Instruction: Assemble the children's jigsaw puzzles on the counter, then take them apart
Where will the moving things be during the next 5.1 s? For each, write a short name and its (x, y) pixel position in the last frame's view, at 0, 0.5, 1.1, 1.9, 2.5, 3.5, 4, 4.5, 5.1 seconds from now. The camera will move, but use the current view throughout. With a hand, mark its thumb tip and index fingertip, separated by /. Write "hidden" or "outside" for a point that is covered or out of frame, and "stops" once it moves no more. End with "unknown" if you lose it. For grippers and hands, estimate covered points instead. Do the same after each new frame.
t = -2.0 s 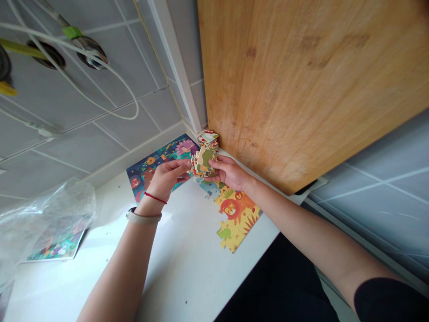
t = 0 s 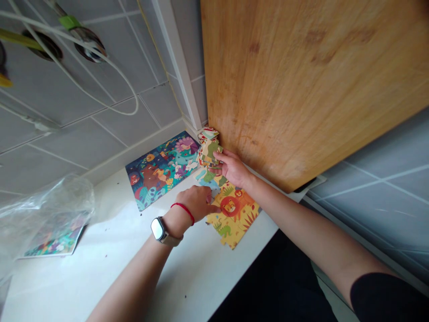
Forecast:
stack of jigsaw pieces with green top piece: (210, 153) (210, 153) (204, 160) (205, 159) stops
blue elephant jigsaw piece: hidden hidden hidden (188, 170) (196, 194) (200, 198) stops
beige and blue jigsaw edge piece: hidden hidden hidden hidden hidden hidden hidden (187, 167) (185, 186)
left hand: (223, 209)/(210, 204) (221, 209)/(209, 203) (196, 163)/(195, 161) (192, 164)/(179, 167) (198, 186)/(196, 187) (203, 195)/(196, 191) (202, 194)/(195, 191) (187, 166)/(189, 171) (182, 185)/(183, 186)
right hand: (212, 152)/(213, 151) (212, 154)/(212, 152) (208, 159)/(206, 156) (208, 161)/(207, 156) (211, 157)/(213, 153) (211, 157)/(213, 154) (211, 159)/(212, 154) (207, 160)/(207, 156) (210, 158)/(211, 155)

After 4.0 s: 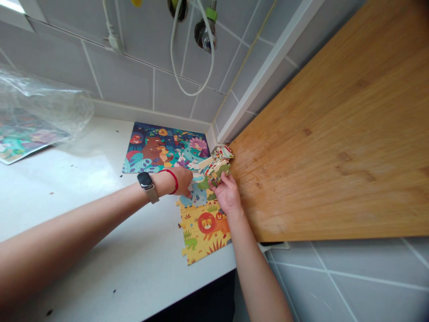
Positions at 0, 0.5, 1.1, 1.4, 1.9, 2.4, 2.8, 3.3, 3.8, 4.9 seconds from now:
beige and blue jigsaw edge piece: hidden (201, 166) (182, 179) (182, 180) stops
left hand: (191, 196)/(185, 189) (201, 165)/(197, 170) (179, 177)/(179, 178) (179, 178)/(177, 178) (188, 183)/(183, 175) (190, 187)/(187, 176) (188, 186)/(187, 176) (199, 178)/(198, 171) (206, 173)/(207, 170) (171, 224)/(159, 216)
right hand: (221, 173)/(223, 170) (218, 173)/(219, 169) (221, 173)/(222, 170) (221, 173)/(222, 172) (220, 173)/(222, 171) (220, 173)/(222, 171) (220, 173)/(222, 171) (218, 173)/(218, 169) (217, 176)/(214, 169) (218, 178)/(219, 171)

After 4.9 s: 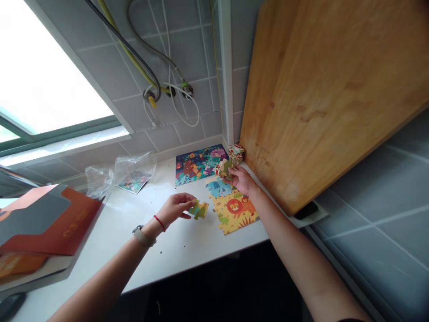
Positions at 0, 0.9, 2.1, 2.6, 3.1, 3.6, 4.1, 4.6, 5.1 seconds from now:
stack of jigsaw pieces with green top piece: (225, 169) (226, 169) (227, 169) (226, 169) (227, 170) (221, 173) (213, 181) (212, 181) (220, 174)
green and yellow jigsaw edge piece: (198, 210) (214, 227) (214, 227) (213, 229) (215, 229) (211, 231) stops
jigsaw piece with explorer's legs and rock: hidden hidden hidden hidden hidden hidden (205, 184) (203, 187) (207, 198)
left hand: (199, 202)/(195, 202) (215, 220)/(217, 217) (215, 235)/(217, 221) (216, 234)/(218, 224) (218, 235)/(216, 231) (208, 185)/(208, 181) (205, 186)/(200, 189) (204, 187)/(200, 192) unknown
right hand: (227, 169)/(229, 165) (227, 169)/(229, 165) (228, 167)/(230, 165) (227, 169)/(230, 166) (227, 169)/(229, 167) (223, 174)/(222, 169) (213, 181)/(214, 177) (213, 181)/(214, 177) (222, 173)/(223, 170)

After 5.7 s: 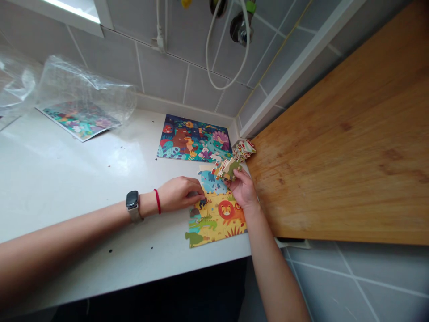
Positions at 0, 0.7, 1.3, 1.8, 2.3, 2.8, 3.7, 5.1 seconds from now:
stack of jigsaw pieces with green top piece: (227, 169) (226, 169) (227, 169) (219, 178) (214, 179) (222, 170) stops
jigsaw piece with explorer's head: hidden hidden hidden hidden (199, 181) (192, 183) (195, 192) (196, 191)
left hand: (205, 197)/(204, 200) (194, 233)/(203, 225) (193, 224)/(200, 223) (192, 182)/(196, 178) (194, 188)/(198, 176) (186, 174)/(188, 173) (197, 200)/(199, 195) (196, 201)/(201, 196)
right hand: (233, 170)/(233, 166) (233, 170)/(233, 166) (234, 170)/(233, 165) (223, 178)/(221, 173) (218, 181)/(217, 173) (226, 172)/(226, 167) stops

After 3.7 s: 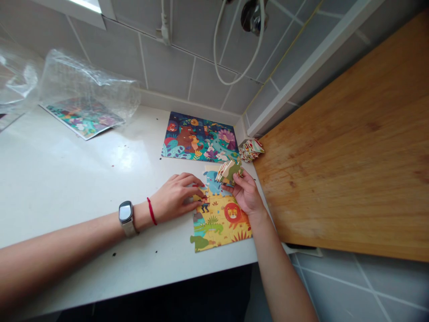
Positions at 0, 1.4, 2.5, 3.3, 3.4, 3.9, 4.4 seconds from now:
left hand: (203, 203)/(204, 197) (201, 204)/(207, 198) (202, 205)/(207, 198) (192, 172)/(189, 179) (192, 167)/(194, 173) (194, 165)/(200, 166) (198, 176)/(201, 175)

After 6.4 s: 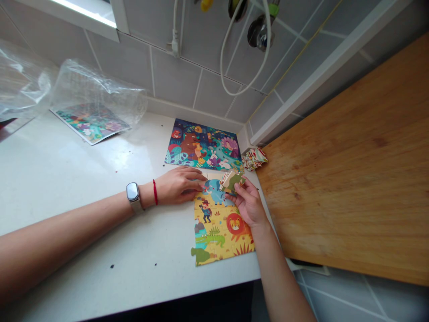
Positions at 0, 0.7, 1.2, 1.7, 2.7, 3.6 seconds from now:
stack of jigsaw pieces with green top piece: (232, 182) (232, 183) (230, 186) (224, 190) (233, 180) (232, 180)
green and teal jigsaw piece: hidden hidden hidden (212, 191) (195, 209) (190, 250)
left hand: (198, 192)/(205, 193) (198, 189)/(206, 192) (203, 190)/(208, 188) (214, 196)/(215, 189) (197, 194)/(199, 196) (191, 230)/(191, 233)
right hand: (235, 184)/(237, 178) (235, 184)/(237, 178) (232, 188)/(232, 179) (227, 192)/(222, 183) (236, 182)/(236, 177) (236, 183)/(236, 177)

